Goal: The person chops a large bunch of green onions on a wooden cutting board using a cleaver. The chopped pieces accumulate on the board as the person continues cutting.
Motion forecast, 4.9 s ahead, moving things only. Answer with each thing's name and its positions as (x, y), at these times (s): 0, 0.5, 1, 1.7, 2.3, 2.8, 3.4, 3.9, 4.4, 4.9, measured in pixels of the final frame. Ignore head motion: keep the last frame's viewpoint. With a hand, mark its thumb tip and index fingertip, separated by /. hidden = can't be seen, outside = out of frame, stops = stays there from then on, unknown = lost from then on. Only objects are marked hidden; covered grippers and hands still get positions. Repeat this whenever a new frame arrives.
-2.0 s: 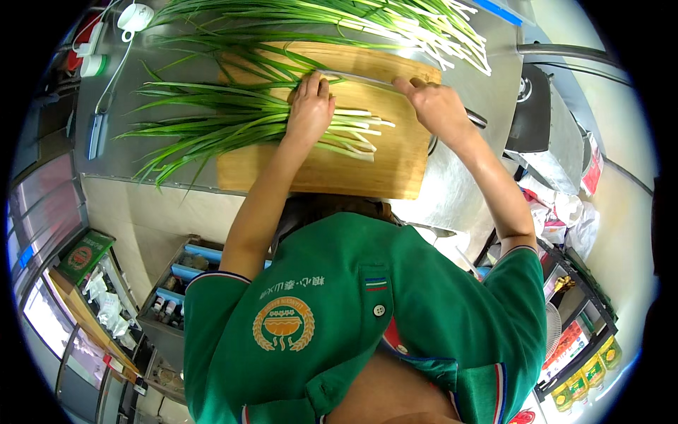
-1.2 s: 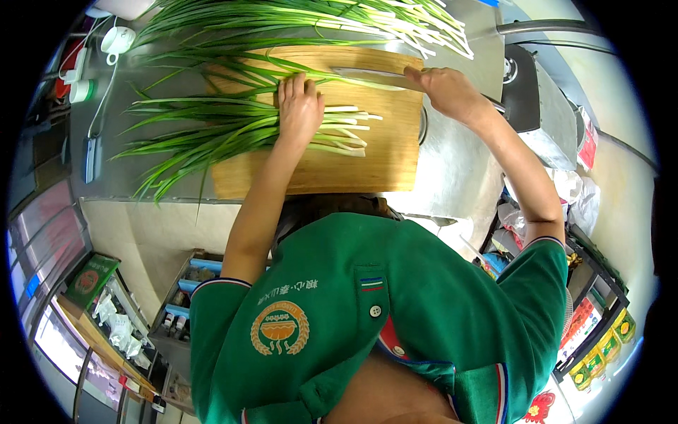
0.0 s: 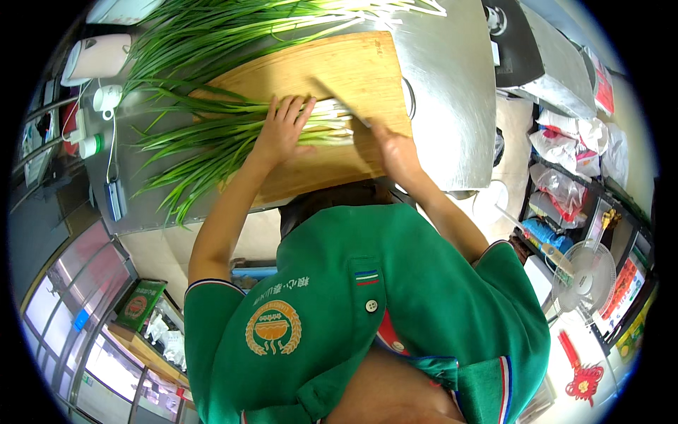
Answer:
steel cleaver: (350, 108) (364, 102) (356, 104) (350, 95) (347, 88) (347, 96) (336, 91) (342, 93) (343, 98) (340, 99)
bunch of green onions: (239, 136) (246, 124) (248, 116) (245, 114) stops
left hand: (311, 141)/(314, 100) (341, 116)/(335, 85) (338, 109)/(343, 101) (334, 105)/(339, 100) (338, 107)/(340, 100) (335, 107)/(338, 97) (330, 102)/(330, 94) (328, 103)/(330, 92) (330, 107)/(334, 96) (327, 102)/(329, 94)
right hand: (385, 142)/(373, 122) (382, 139)/(382, 125) (366, 153)/(367, 132) (365, 145)/(366, 122) (359, 137)/(360, 117) (361, 142)/(363, 124) (349, 137)/(351, 120) (356, 144)/(357, 121) (351, 138)/(357, 122) (355, 146)/(355, 123)

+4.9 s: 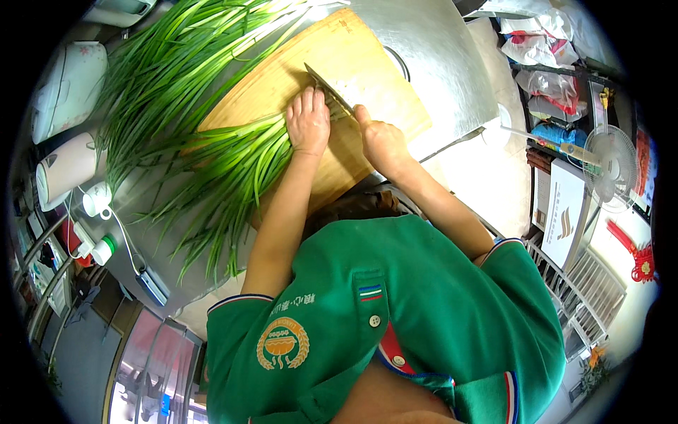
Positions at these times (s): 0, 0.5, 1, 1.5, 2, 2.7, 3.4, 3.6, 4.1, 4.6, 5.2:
steel cleaver: (334, 93) (325, 85) (319, 83) (328, 96) (320, 89) (318, 99) (306, 89) (314, 100) (302, 90) (299, 90) (312, 105)
left hand: (322, 102)/(319, 93) (324, 105)/(321, 96) (321, 107)/(317, 97) (316, 103)/(313, 95) (306, 112)/(304, 99) (307, 113)/(306, 103) (307, 109)/(305, 99) (306, 113)/(303, 104) stops
right hand: (370, 131)/(359, 110) (361, 124)/(353, 106) (359, 121)/(348, 99) (365, 136)/(359, 117) (361, 133)/(351, 108) (361, 138)/(349, 114) (347, 125)/(336, 105) (355, 139)/(345, 118) (341, 129)/(333, 113) (337, 124)/(330, 107) (351, 140)/(344, 127)

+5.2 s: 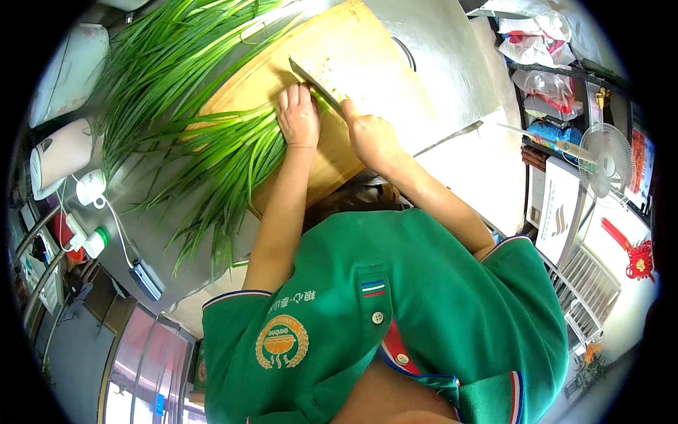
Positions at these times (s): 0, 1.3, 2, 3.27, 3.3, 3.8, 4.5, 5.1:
steel cleaver: (321, 90) (331, 81) (324, 82) (309, 75) (307, 73) (298, 70) (322, 81) (334, 74)
left hand: (309, 99)/(306, 91) (319, 96)/(308, 82) (315, 98)/(314, 86) (312, 96)/(309, 86) (313, 97)/(310, 87) (313, 96)/(310, 87) (312, 120)/(293, 87) (319, 92)/(315, 79)
right hand: (359, 126)/(352, 113) (369, 117)/(362, 98) (366, 118)/(356, 101) (349, 109)/(340, 91) (348, 109)/(339, 92) (338, 103)/(332, 89) (352, 109)/(350, 96) (375, 110)/(366, 92)

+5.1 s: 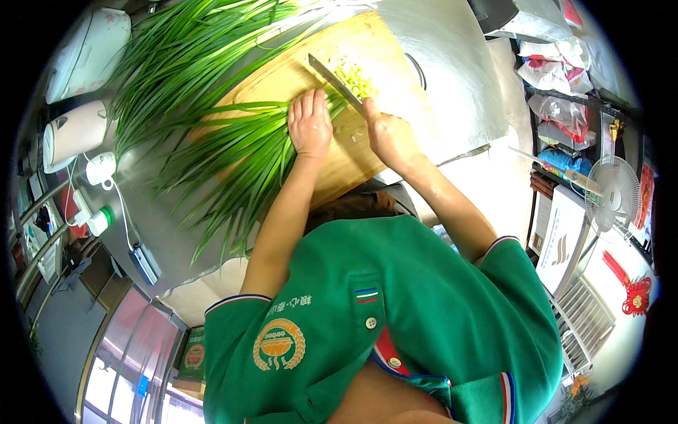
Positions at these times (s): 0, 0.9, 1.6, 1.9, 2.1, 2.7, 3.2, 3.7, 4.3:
steel cleaver: (339, 86) (323, 79) (330, 77) (322, 87) (327, 80) (325, 91) stops
left hand: (324, 102)/(321, 89) (326, 105)/(325, 94) (320, 97)/(316, 90) (320, 103)/(317, 96) (321, 101)/(318, 95) (319, 103)/(316, 98) stops
right hand: (376, 125)/(369, 106) (358, 112)/(351, 91) (370, 116)/(359, 95) (359, 128)/(349, 107) (364, 122)/(354, 99) (374, 125)/(359, 105) (376, 132)/(363, 113) (366, 130)/(357, 115) (360, 134)/(352, 117)

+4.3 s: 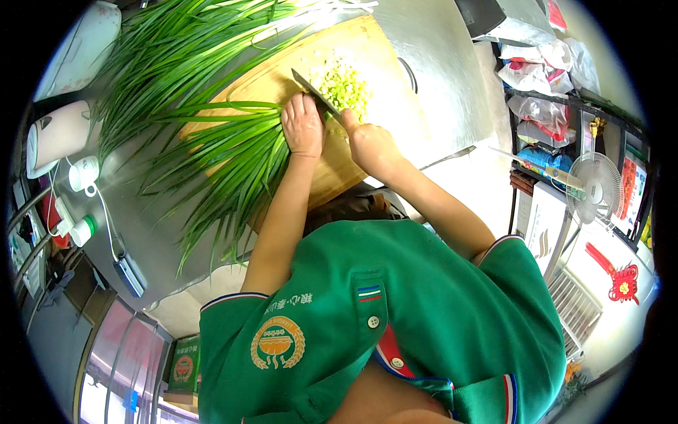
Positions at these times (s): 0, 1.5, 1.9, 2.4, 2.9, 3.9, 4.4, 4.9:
steel cleaver: (320, 96) (321, 92) (322, 92) (334, 94) (336, 94) (319, 107) stops
left hand: (309, 105)/(307, 102) (327, 125)/(305, 99) (312, 116)/(305, 102) (308, 115)/(303, 102) stops
right hand: (356, 136)/(348, 119) (361, 128)/(352, 110) (357, 133)/(348, 109) (369, 131)/(360, 111) (370, 132)/(361, 112) (364, 147)/(350, 124) (358, 147)/(347, 126) (355, 145)/(345, 123)

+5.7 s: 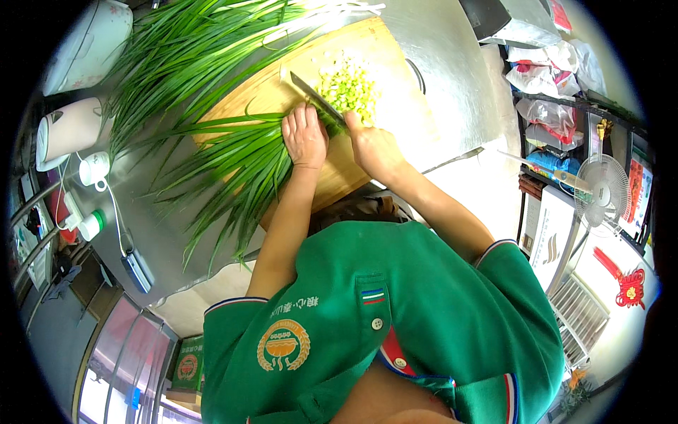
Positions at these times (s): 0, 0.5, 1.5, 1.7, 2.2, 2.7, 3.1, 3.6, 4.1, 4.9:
steel cleaver: (320, 100) (316, 99) (326, 91) (347, 84) (338, 105) (339, 99) (332, 94) (330, 97) stops
left hand: (316, 116)/(311, 107) (313, 115)/(311, 110) (312, 131)/(311, 105) (330, 130)/(317, 98) (323, 115)/(314, 102) (322, 112)/(316, 101) (323, 113)/(320, 102) (323, 116)/(321, 104) stops
right hand: (361, 140)/(352, 118) (352, 135)/(346, 115) (357, 122)/(354, 108) (381, 128)/(376, 111) (375, 148)/(366, 124) (376, 139)/(368, 118) (363, 132)/(358, 116) (362, 137)/(355, 119) (359, 141)/(352, 121) (362, 130)/(355, 114)

